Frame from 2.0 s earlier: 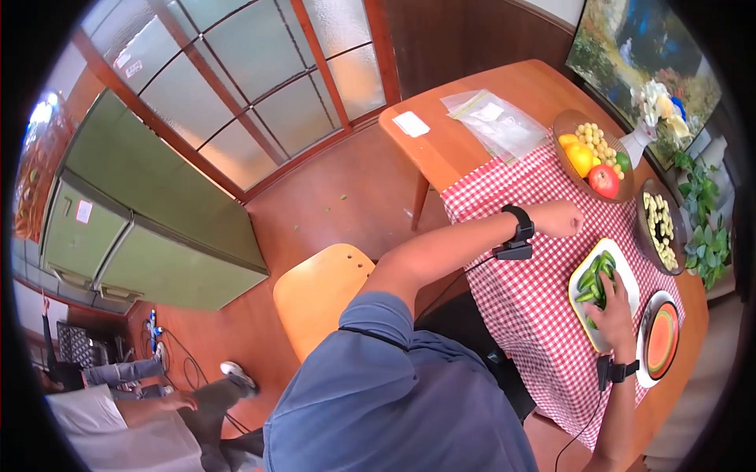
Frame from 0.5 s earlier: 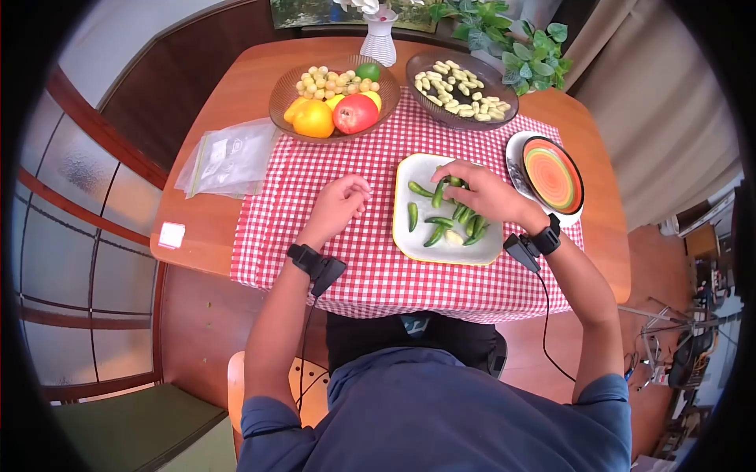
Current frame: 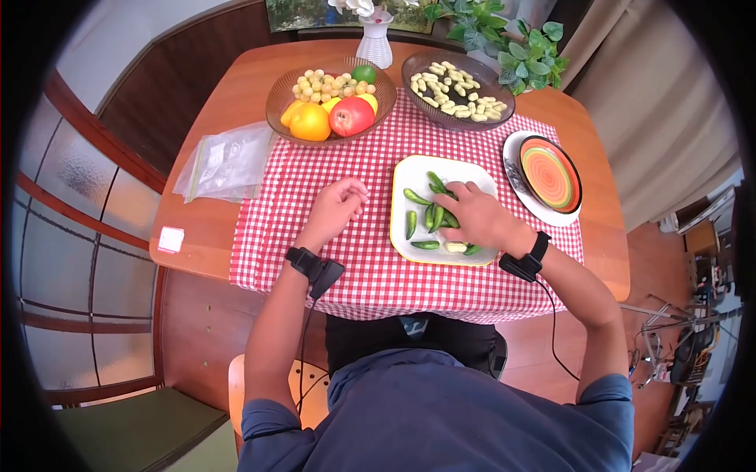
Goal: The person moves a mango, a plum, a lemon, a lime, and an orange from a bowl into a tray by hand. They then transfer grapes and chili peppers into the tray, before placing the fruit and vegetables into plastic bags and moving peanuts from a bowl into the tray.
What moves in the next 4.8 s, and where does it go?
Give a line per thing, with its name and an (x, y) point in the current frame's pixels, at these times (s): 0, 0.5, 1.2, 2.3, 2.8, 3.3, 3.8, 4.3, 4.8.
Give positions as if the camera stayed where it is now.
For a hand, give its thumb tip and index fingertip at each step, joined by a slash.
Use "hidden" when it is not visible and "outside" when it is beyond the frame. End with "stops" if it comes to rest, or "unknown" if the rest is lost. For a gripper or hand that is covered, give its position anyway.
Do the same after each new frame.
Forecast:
handful of green chili peppers: (444, 212) (453, 197) (539, 163) stops
handful of green chili peppers: (470, 233) (470, 233) (470, 233) (539, 164) hidden hidden hidden hidden hidden
handful of green chili peppers: hidden (424, 225) (424, 225) (424, 225) (424, 225) (424, 225) (414, 228) (542, 141) hidden
right hand: (447, 231)/(439, 200) (451, 211)/(441, 190) (537, 167)/(540, 146) (538, 179)/(536, 161) (462, 187)/(451, 180) (443, 195)/(429, 185) (425, 241)/(410, 219) (537, 152)/(534, 135) (450, 210)/(444, 193)

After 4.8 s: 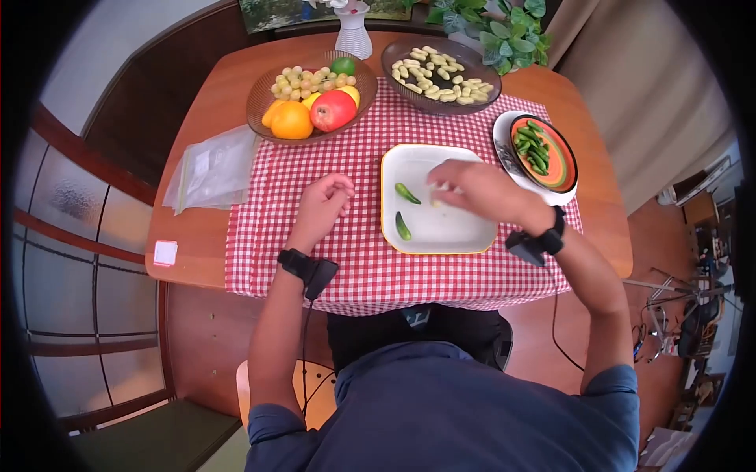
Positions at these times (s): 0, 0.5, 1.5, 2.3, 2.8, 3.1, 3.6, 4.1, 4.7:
clear zip bag: (215, 169) (215, 169) (215, 169) (215, 169) (215, 169) (215, 169) (221, 160) (242, 192) (307, 227)
pair of green chili peppers: (405, 209) (419, 192) hidden hidden hidden hidden hidden hidden hidden
left hand: (344, 192)/(352, 188) (345, 191)/(351, 188) (343, 192)/(351, 188) (341, 190)/(349, 184) (343, 190)/(351, 186) (246, 165)/(248, 160) (236, 160)/(236, 165) (245, 194)/(252, 206) (272, 200)/(279, 206)
right hand: (440, 198)/(433, 181) (428, 207)/(414, 191) (458, 142)/(455, 136) (460, 188)/(445, 163) (522, 197)/(512, 189) (507, 201)/(499, 197) (513, 221)/(512, 213) (506, 254)/(500, 243) (376, 249)/(355, 239)

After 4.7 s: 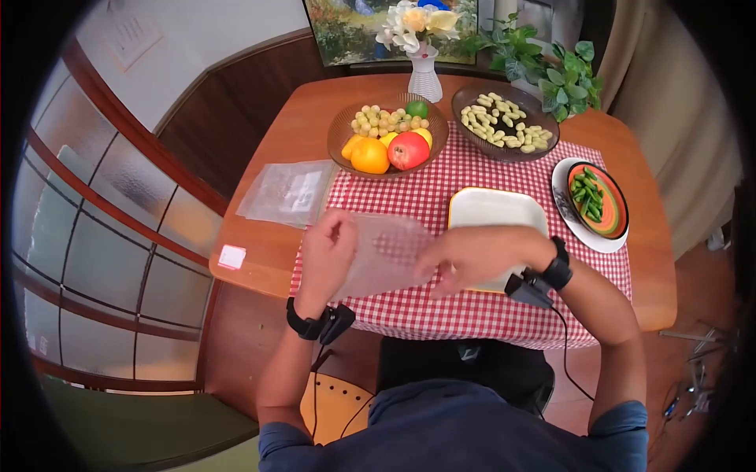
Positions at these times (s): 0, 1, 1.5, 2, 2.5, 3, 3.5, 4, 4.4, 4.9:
red pomegranate: (409, 151) (434, 240) (391, 254) (353, 274) (358, 278) (383, 271) (405, 280) (399, 277) (362, 288) (355, 261)
orange: (370, 157) (370, 157) (370, 157) (370, 157) (370, 148) (442, 237) (438, 227) (430, 244) (396, 264) (370, 280)
clear zip bag: (380, 253) (397, 256) (394, 245) (365, 265) (367, 270) (387, 263) (411, 277) (411, 262) (381, 270) (371, 256)
left hand: (351, 225)/(357, 230) (388, 227)/(394, 239) (354, 212)/(362, 223) (327, 241)/(329, 252) (330, 239)/(333, 253) (367, 219)/(374, 237) (392, 225)/(395, 242) (373, 213)/(381, 224) (370, 236)/(369, 241) (370, 257)/(346, 265)
right hand: (440, 278)/(422, 268) (440, 264)/(435, 216) (441, 227)/(430, 206) (370, 159)/(375, 129) (358, 148)/(380, 133) (474, 223)/(436, 217) (463, 212)/(436, 215) (455, 218)/(455, 172) (406, 226)/(405, 224) (361, 203)/(364, 214)

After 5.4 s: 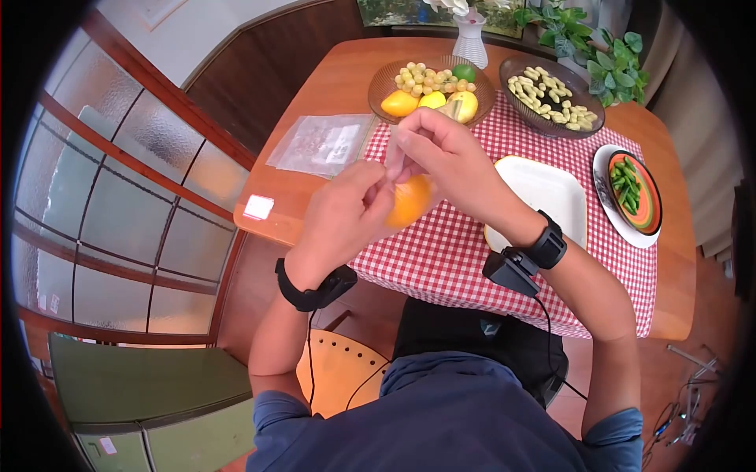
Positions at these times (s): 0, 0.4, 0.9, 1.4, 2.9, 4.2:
red pomegranate: (389, 181) (386, 158) hidden hidden (359, 207) (333, 90)
orange: (405, 199) (354, 180) (372, 197) (388, 198) (399, 206) (359, 92)
green lime: (464, 73) (464, 73) (464, 73) (458, 74) (393, 168) (361, 69)
clear zip bag: (405, 183) (364, 160) (370, 181) (380, 175) (389, 196) (347, 84)
left hand: (387, 190)/(382, 186) (327, 170)/(320, 180) (361, 176)/(352, 187) (387, 178)/(375, 186) (389, 137)/(372, 165) (358, 124)/(345, 135)
right hand: (398, 141)/(397, 147) (454, 105)/(444, 92) (488, 87)/(486, 82) (469, 79)/(453, 65) (409, 193)/(395, 146) (467, 115)/(465, 96)

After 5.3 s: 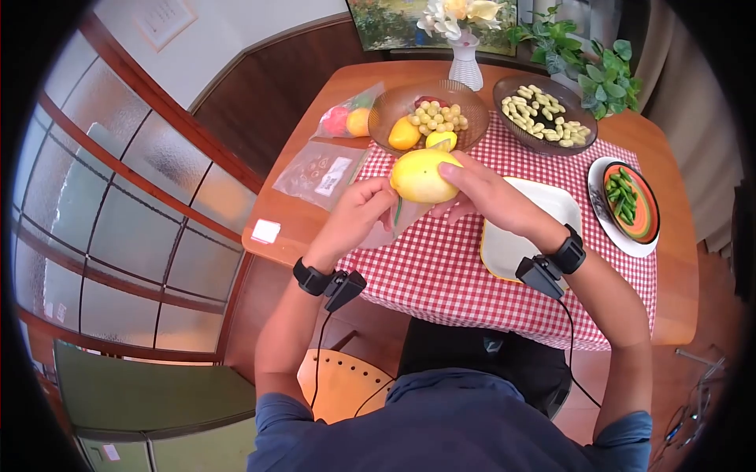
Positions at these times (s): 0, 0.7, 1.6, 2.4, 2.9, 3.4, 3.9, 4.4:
pale yellow pear: (425, 176) (401, 228) (391, 214) (406, 220) (397, 217) (399, 220) hidden hidden
yellow mango: (404, 132) (402, 133) (433, 157) (400, 239) (405, 252) (407, 241) (397, 239) (387, 223)
yellow lemon: (442, 140) hidden hidden (433, 141) (425, 151) (412, 167) (409, 209) (375, 187)
clear zip bag: (396, 216) (405, 221) (401, 212) (405, 214) (410, 224) (408, 227) (401, 221) (381, 198)
left hand: (393, 193)/(398, 204) (389, 223)/(387, 228) (369, 197)/(370, 206) (360, 204)/(363, 214) (367, 221)/(368, 227) (372, 206)/(373, 217) (372, 201)/(374, 210) (357, 209)/(358, 211)
right hand: (442, 164)/(429, 170) (413, 134)/(403, 119) (438, 159)/(436, 129) (428, 139)/(423, 136) (437, 145)/(425, 145) (421, 179)/(397, 137) (431, 218)/(435, 207) (380, 171)/(376, 174)

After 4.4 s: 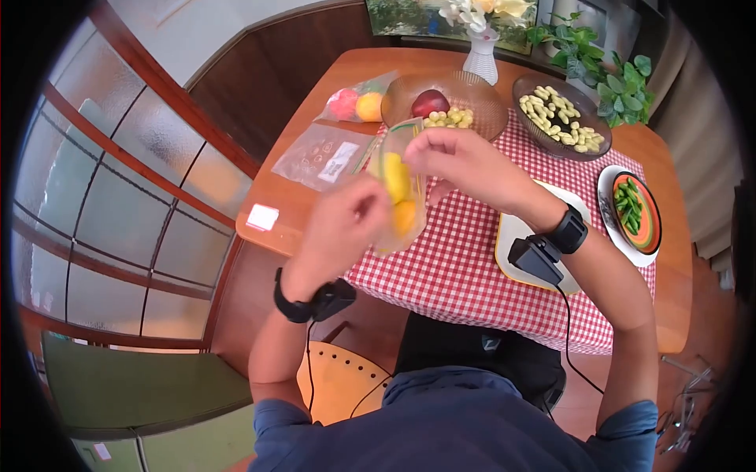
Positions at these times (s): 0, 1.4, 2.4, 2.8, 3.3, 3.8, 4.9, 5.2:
yellow mango: (403, 216) (313, 168) stops
yellow lemon: (395, 177) (338, 146) stops
dark red plum: (430, 104) (417, 112) (426, 183) (452, 205) (434, 198) (385, 204) hidden hidden
bunch of green grapes: (450, 119) (450, 119) (450, 119) (450, 119) (450, 119) (442, 134) (459, 130) (465, 103)
clear zip bag: (398, 189) (327, 158) stops
clear zip bag: (324, 157) (356, 205) (387, 215) (438, 228) (431, 191) (394, 179) (410, 196) (410, 192)
left hand: (382, 202)/(382, 203) (393, 252)/(394, 251) (421, 225)/(423, 222) (407, 203)/(404, 204) (398, 198)/(389, 185) (378, 203)/(378, 195) (391, 208)/(394, 202) (396, 196)/(399, 190)
right hand: (412, 161)/(404, 164) (394, 103)/(399, 89) (432, 170)/(417, 164) (449, 220)/(473, 187) (455, 175)/(441, 150) (432, 131)/(421, 119) (464, 113)/(460, 103) (473, 56)/(467, 49)

